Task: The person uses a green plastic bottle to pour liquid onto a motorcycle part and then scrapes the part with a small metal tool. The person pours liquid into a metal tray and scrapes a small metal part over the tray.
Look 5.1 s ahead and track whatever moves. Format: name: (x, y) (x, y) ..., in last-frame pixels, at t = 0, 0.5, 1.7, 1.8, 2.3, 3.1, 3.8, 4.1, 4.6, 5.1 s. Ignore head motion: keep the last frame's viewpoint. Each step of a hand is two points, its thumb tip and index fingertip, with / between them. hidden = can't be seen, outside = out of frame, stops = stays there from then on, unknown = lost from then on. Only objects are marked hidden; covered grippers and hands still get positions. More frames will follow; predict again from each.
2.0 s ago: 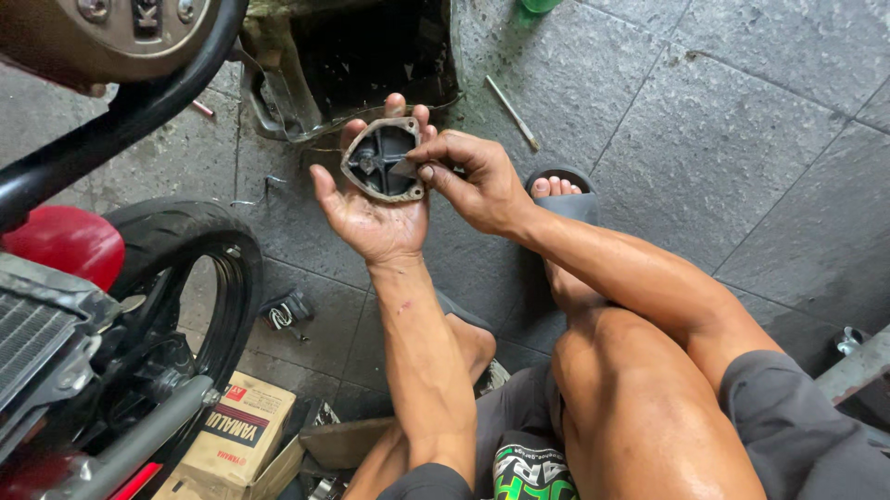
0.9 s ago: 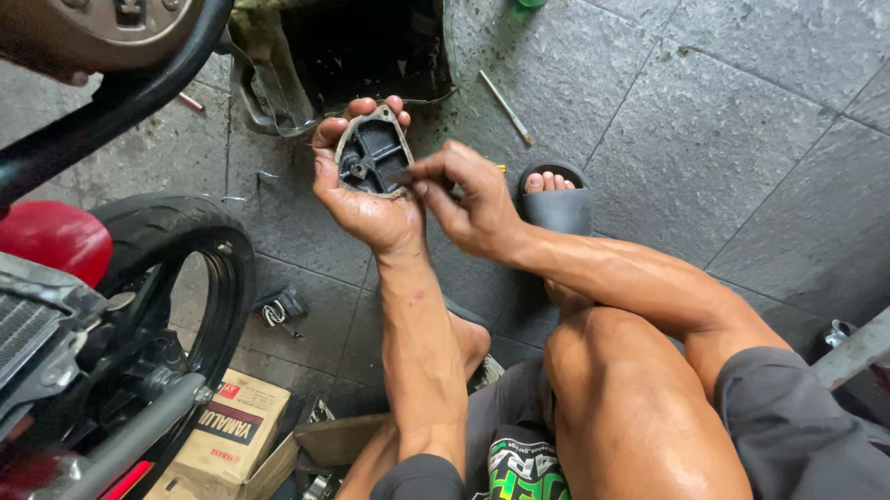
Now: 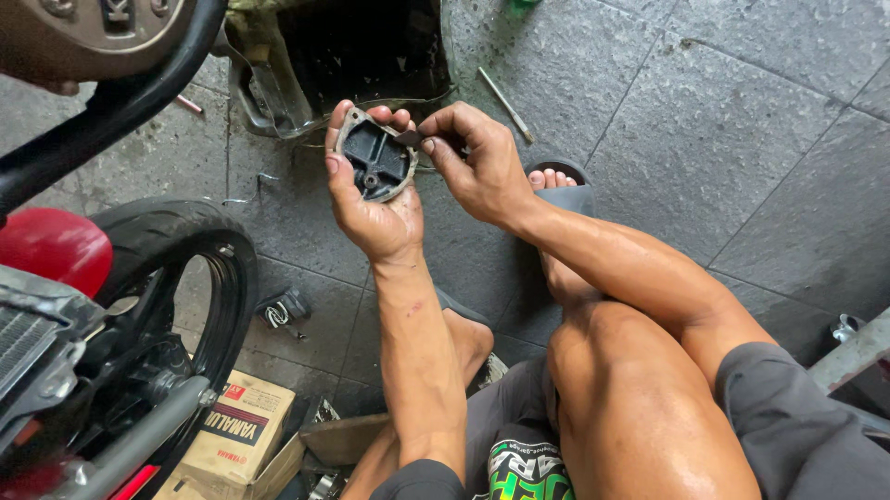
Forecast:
ribbed triangular metal cover: (375, 156) (382, 150) (362, 158) (361, 164) (348, 176) (368, 189) (382, 194) (384, 195) (385, 197) (385, 207)
small flat scraper blade: (409, 139) (397, 178) (387, 197) (402, 159) (419, 192) (408, 229) (418, 237) (422, 237) (426, 249) (434, 233)
left hand: (322, 161)/(344, 105) (328, 161)/(347, 105) (312, 176)/(332, 139) (311, 180)/(325, 143) (321, 201)/(315, 164) (325, 215)/(329, 162) (330, 226)/(339, 167) (325, 224)/(332, 164) (326, 234)/(344, 174) (323, 239)/(342, 179)
right hand: (430, 147)/(430, 134) (418, 175)/(418, 164) (409, 199)/(410, 187) (418, 165)/(419, 158) (437, 202)/(420, 195) (425, 228)/(433, 247) (435, 238)/(449, 255) (441, 234)/(445, 248) (445, 251)/(454, 263) (454, 231)/(456, 248)

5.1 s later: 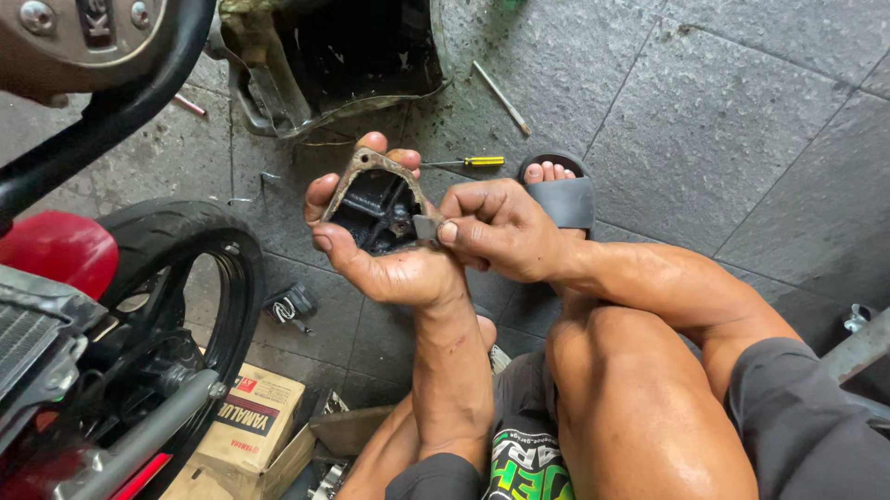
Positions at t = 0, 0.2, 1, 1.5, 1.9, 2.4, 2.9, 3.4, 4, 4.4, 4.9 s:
ribbed triangular metal cover: (374, 204) (376, 200) (371, 201) (372, 193) (344, 169) (298, 78) (359, 154) (436, 122) stops
small flat scraper blade: (427, 228) (440, 217) (429, 197) (424, 194) (541, 81) (550, 77) hidden hidden hidden (554, 84) (554, 84)
gray triangular metal housing: hidden hidden hidden hidden hidden hidden outside outside (384, 106) (360, 191) hidden
yellow-handled screwdriver: (462, 162) (462, 162) (462, 162) (462, 162) (462, 162) (462, 162) (462, 162) (462, 162) (462, 162) (462, 162) (441, 167)
left hand: (315, 236)/(333, 177) (316, 230)/(336, 169) (320, 248)/(348, 165) (321, 225)/(351, 155) (354, 151)/(322, 157) (339, 75)/(284, 68) (323, 157)/(342, 135) (372, 139)/(373, 136) (279, 189)/(283, 181) (276, 165)/(286, 156) (309, 132)/(319, 126)
right hand: (446, 226)/(449, 242) (456, 219)/(452, 233) (430, 229)/(420, 183) (423, 211)/(423, 195) (529, 88)/(540, 83) (543, 75)/(549, 69) (512, 80)/(515, 41) outside outside (379, 182)/(374, 161) (459, 177)/(458, 168)

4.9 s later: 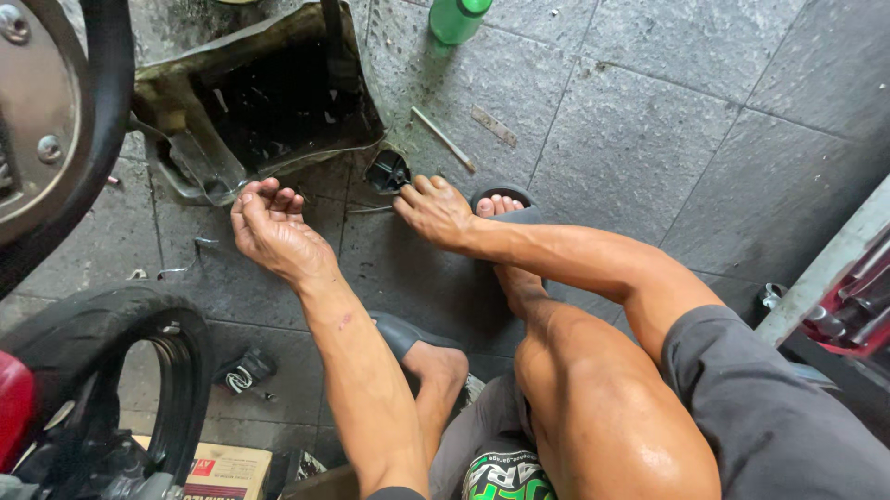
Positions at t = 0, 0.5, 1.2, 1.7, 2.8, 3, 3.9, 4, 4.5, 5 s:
yellow-handled screwdriver: (389, 208) (454, 153) (478, 167) stops
green plastic bottle: (456, 17) (456, 17) (425, 37) (426, 145) (418, 155) (421, 170) (388, 80) (393, 86) (260, 185) (230, 249)
left hand: (245, 193)/(255, 186) (210, 160)/(227, 145) (208, 99)/(235, 63) (246, 53)/(253, 35) (200, 56)/(240, 34) (169, 41)/outside (201, 68)/(233, 76) (228, 77)/(229, 64) (162, 181)/(199, 155) (220, 259)/(184, 246)
right hand: (409, 215)/(406, 207) (462, 168)/(459, 155) (480, 21)/outside (435, 180)/(483, 115) (426, 196)/(471, 134) (435, 207)/(472, 140) outside/(402, 26) outside/(384, 27) (241, 135)/(233, 153) (207, 40)/(170, 48)

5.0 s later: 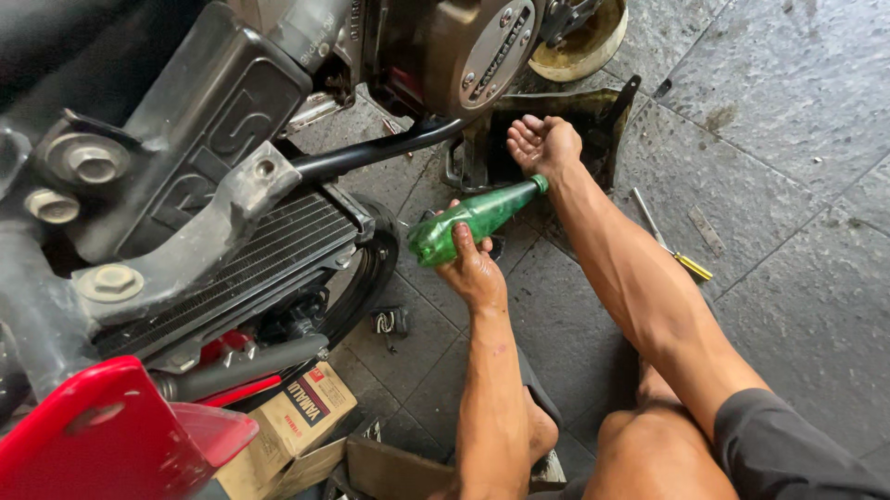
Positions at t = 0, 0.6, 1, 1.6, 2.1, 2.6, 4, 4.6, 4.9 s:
yellow-handled screwdriver: (673, 254) (673, 254) (673, 254) (673, 254) hidden hidden (674, 240) (406, 226) (361, 194)
green plastic bottle: (473, 221) (442, 210) (452, 216) (478, 231) (471, 222) (508, 197) (434, 284) (462, 278) (463, 282)
left hand: (461, 225)/(442, 210) (437, 210)/(421, 197) (445, 219)/(422, 207) (475, 237)/(445, 220) (441, 232)/(461, 225) (457, 205)/(493, 182) (455, 282)/(428, 278) (480, 278)/(460, 273) (479, 281)/(460, 273)
right hand: (534, 102)/(511, 101) (493, 131)/(484, 130) (498, 116)/(489, 120) (526, 94)/(512, 104) (508, 111)/(511, 136) (512, 224)/(480, 180) (677, 252)/(697, 237) (439, 221)/(434, 199) (370, 194)/(334, 169)

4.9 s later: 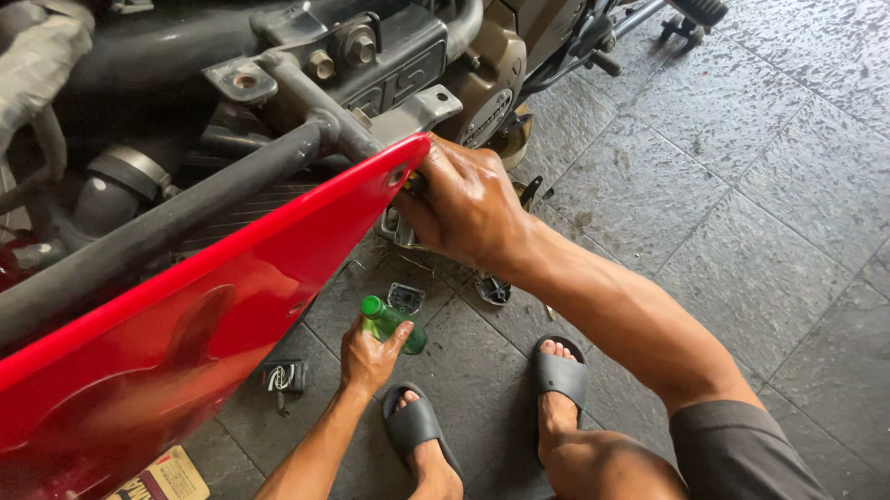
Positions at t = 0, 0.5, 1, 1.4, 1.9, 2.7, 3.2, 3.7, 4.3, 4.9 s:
gray triangular metal housing: (405, 297) (405, 297) (405, 297) (405, 297) (405, 297) (405, 297) (405, 297) (405, 297) (405, 297) (414, 315)
yellow-handled screwdriver: (413, 182) hidden hidden hidden hidden hidden hidden (592, 283) stops
green plastic bottle: (392, 325) (389, 321) (394, 318) (404, 324) (527, 271) (472, 221) (543, 173) (644, 240) (665, 248) (665, 248)
left hand: (409, 324)/(389, 317) (405, 320)/(389, 319) (409, 316)/(392, 309) (417, 323)/(400, 318) (465, 232)/(502, 229) (428, 255)/(473, 268) (425, 259)/(463, 271) (391, 304)/(387, 309) (395, 316)/(381, 313) (405, 296)/(395, 308)
right hand: (399, 193)/(395, 160) (395, 206)/(397, 198) (394, 206)/(370, 187) (590, 269)/(601, 263) (524, 352)/(599, 249) (441, 240)/(465, 157) (535, 207)/(571, 131) (665, 225)/(632, 231) (674, 254)/(627, 253) (578, 298)/(582, 294)

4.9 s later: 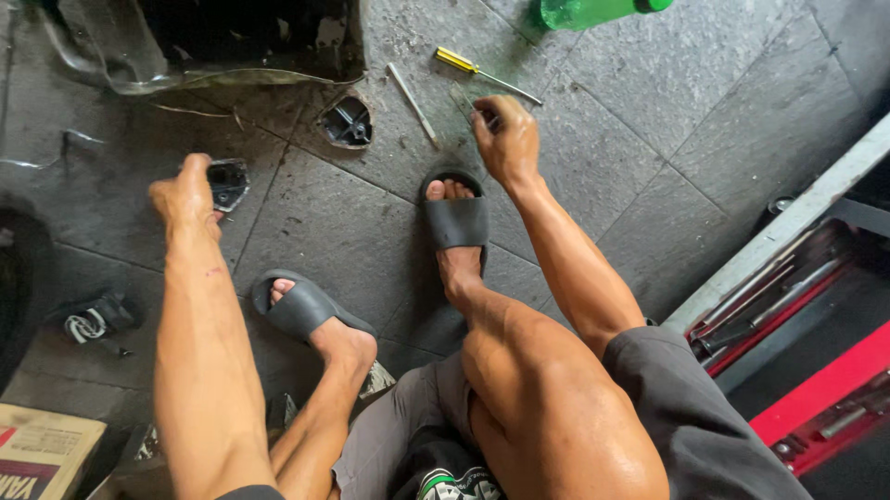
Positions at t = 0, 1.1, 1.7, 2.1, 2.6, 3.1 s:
gray triangular metal housing: (225, 183) outside (202, 29) (206, 36) (210, 44) (217, 47)
left hand: (201, 144)/(196, 164) outside (124, 38)/(177, 10) (140, 40)/(205, 51) (149, 14)/(213, 47) outside/(216, 50)
right hand: (466, 103)/(471, 93) outside (304, 85)/(287, 15) (241, 122)/(233, 64) (230, 114)/(238, 65) (246, 78)/(252, 51)

